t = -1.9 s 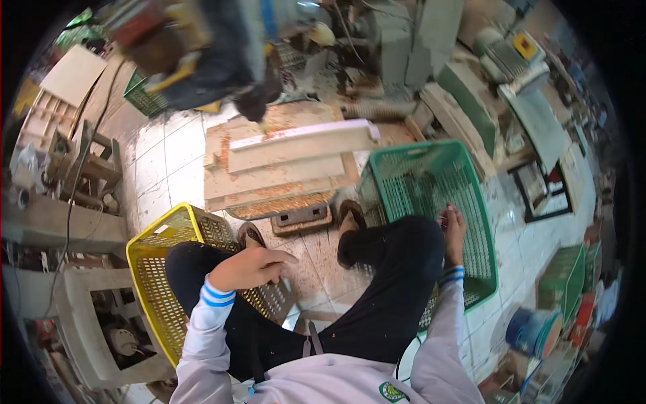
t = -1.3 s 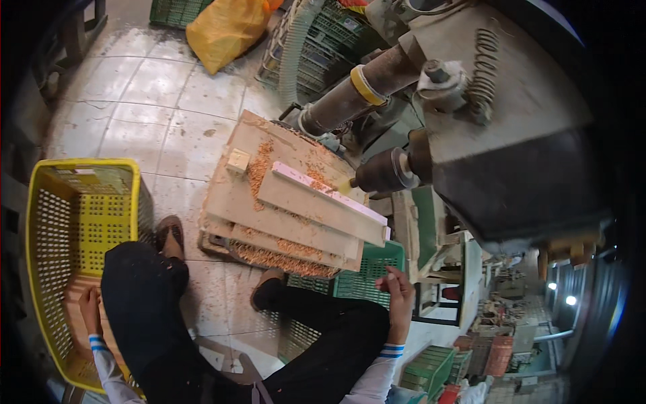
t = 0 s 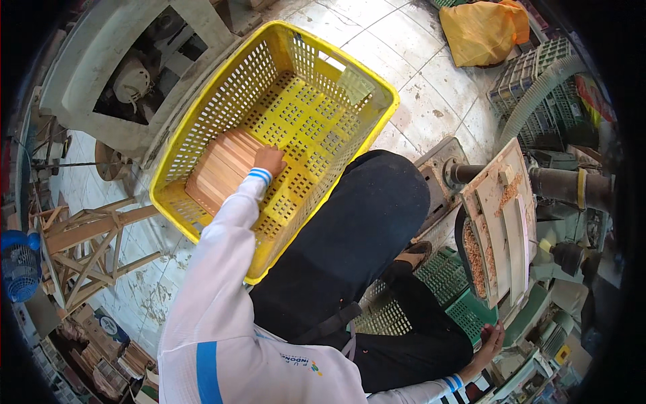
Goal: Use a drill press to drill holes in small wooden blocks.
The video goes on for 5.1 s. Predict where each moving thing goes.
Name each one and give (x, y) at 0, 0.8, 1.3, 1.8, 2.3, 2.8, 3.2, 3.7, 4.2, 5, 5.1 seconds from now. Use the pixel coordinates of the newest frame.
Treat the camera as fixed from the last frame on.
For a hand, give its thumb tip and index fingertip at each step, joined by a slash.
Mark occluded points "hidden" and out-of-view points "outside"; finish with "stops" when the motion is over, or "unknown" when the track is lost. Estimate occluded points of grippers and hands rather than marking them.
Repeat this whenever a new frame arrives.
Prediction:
light wooden strip: hidden (283, 87) (520, 206) (507, 255) (490, 275) (507, 255) (517, 258) (502, 254) (457, 301) (513, 252) (514, 250)
left hand: (282, 163)/(280, 157) (268, 52)/(271, 53) (534, 111)/(526, 127) (510, 205)/(510, 204) (501, 228)/(496, 226) (509, 214)/(502, 209) (512, 217)/(506, 214) (499, 225)/(497, 213) (471, 255)/(469, 246) (509, 234)/(510, 219) (511, 228)/(513, 214)
right hand: (500, 327)/(500, 320) (501, 332)/(502, 323) (521, 311)/(536, 294) (499, 296)/(503, 288) (508, 287)/(521, 290) (511, 304)/(513, 300) (509, 295)/(519, 290) (504, 286)/(511, 281) (496, 241)/(517, 241) (511, 279)/(518, 276) (511, 278)/(518, 275)

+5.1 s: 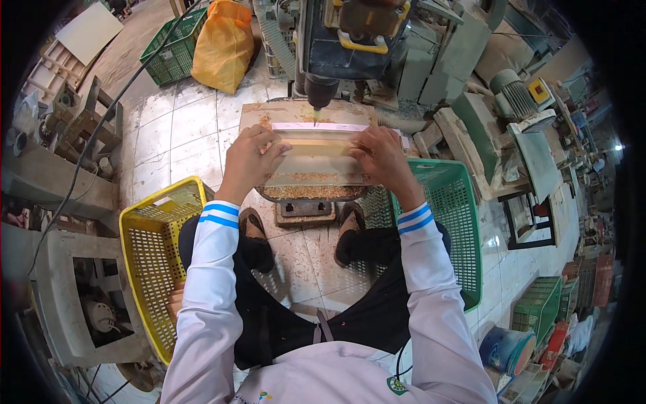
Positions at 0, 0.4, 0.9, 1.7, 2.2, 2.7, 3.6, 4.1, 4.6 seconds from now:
light wooden strip: (318, 146) (324, 131) (325, 130) (337, 133) stops
drill press feed lever with black grip: hidden hidden hidden hidden outside outside (450, 127) (418, 128) (528, 93)
left hand: (286, 148)/(278, 141) (274, 143)/(269, 128) (311, 135)/(306, 121) stops
right hand: (356, 153)/(356, 144) (367, 139)/(364, 128) (379, 140)/(377, 127) (511, 2)/outside unknown

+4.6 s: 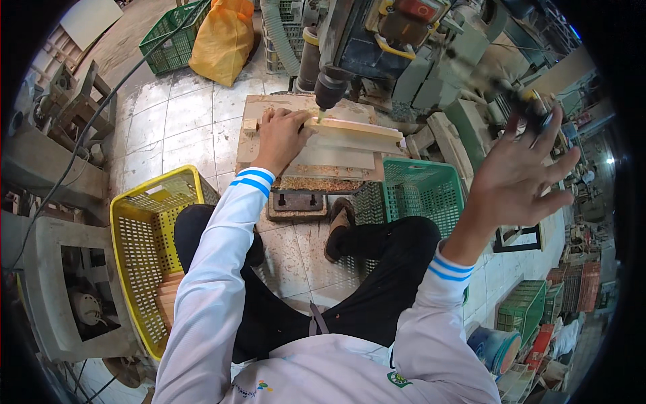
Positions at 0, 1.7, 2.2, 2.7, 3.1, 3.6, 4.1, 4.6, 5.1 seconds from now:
light wooden strip: (338, 126) (321, 124) (316, 124) stops
drill press feed lever with black grip: (523, 103) hidden (517, 7) (519, 6) (523, 20) (527, 41) (474, 133) (436, 136) (418, 134)
right hand: (554, 188)/(557, 135) (350, 133)/(350, 121) outside unknown

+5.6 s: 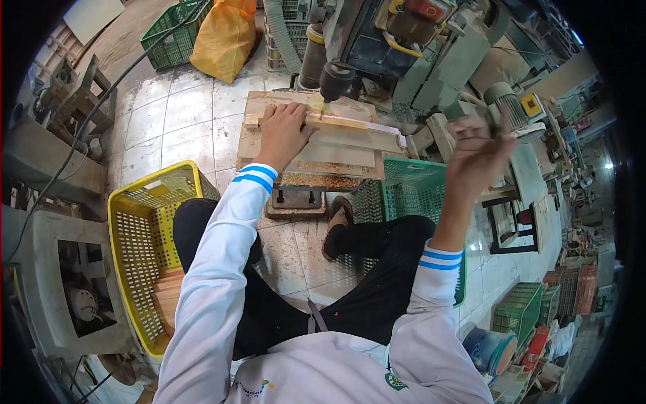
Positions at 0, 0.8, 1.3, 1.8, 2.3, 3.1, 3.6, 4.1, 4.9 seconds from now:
light wooden strip: (315, 119) (334, 195) (355, 195) (464, 225) (389, 285) (381, 287) hidden hidden hidden
left hand: (312, 126)/(307, 114) (333, 180)/(341, 191) (350, 203)/(351, 181) (313, 230)/(328, 228) (296, 241)/(303, 228) (297, 242)/(301, 229) (209, 199)/(220, 186) (169, 264)/(168, 260) (179, 258)/(178, 258)
right hand: (517, 148)/(497, 108) (427, 141)/(414, 137) (361, 200)/(358, 198) (468, 224)/(464, 218) (395, 283)/(399, 289) (379, 284)/(390, 288) (425, 238)/(426, 232) (420, 169)/(417, 164) (424, 173)/(421, 170)

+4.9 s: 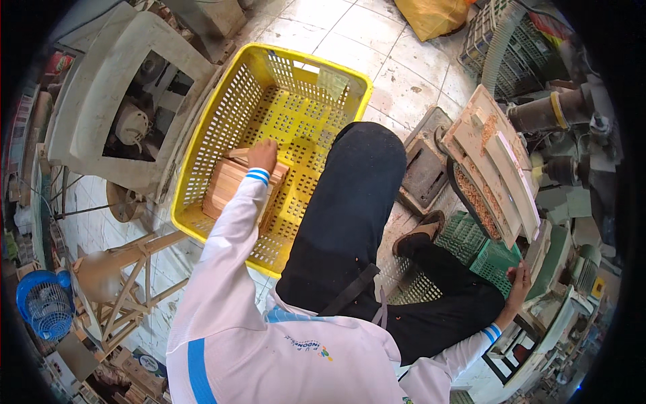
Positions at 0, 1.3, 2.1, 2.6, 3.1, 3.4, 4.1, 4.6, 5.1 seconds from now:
light wooden strip: (256, 162) (499, 187) (479, 176) (479, 180) (478, 180) (478, 184) stops
left hand: (273, 149)/(272, 148) (492, 131)/(489, 130) (474, 117)/(469, 117) (474, 123)/(471, 124) (475, 128)/(469, 127) (477, 133)/(470, 132) (475, 132)/(468, 131) (474, 134)/(468, 133) (477, 139)/(469, 136)
right hand: (522, 265)/(520, 259) (506, 236)/(507, 218) (514, 213)/(532, 225) (521, 216)/(528, 215) (524, 218)/(534, 222) (512, 208)/(526, 210) (525, 214)/(534, 211) (522, 220)/(539, 217) (515, 210)/(529, 217)

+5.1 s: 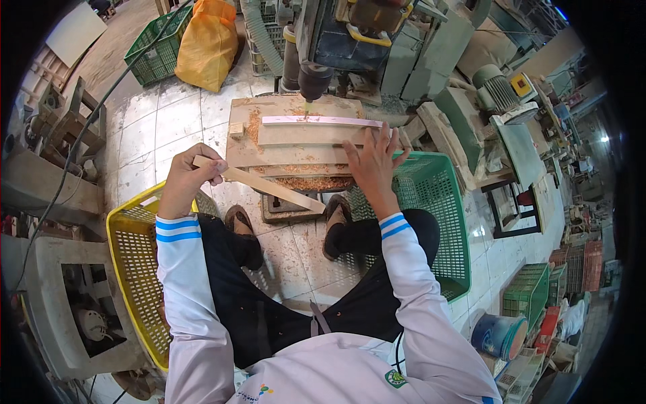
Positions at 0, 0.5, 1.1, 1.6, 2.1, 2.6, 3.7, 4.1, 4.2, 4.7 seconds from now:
light wooden strip: (261, 184) (259, 185) (259, 230) (205, 228) (214, 245) (316, 161) (326, 125) stops
left hand: (221, 161)/(220, 164) (222, 162)/(219, 165) (222, 188)/(221, 186) (179, 190)/(195, 186) (184, 176)/(190, 178) (263, 145)/(261, 147) (288, 132)/(283, 120) (293, 130)/(289, 118) stops
right hand: (347, 144)/(371, 131) (347, 140)/(372, 129) (436, 154)/(414, 160) (420, 201)/(408, 184) (400, 201)/(390, 184) (360, 182)/(359, 158) (404, 122)/(400, 114) (412, 120)/(407, 117) (408, 118)/(404, 116) (402, 111)/(395, 109)

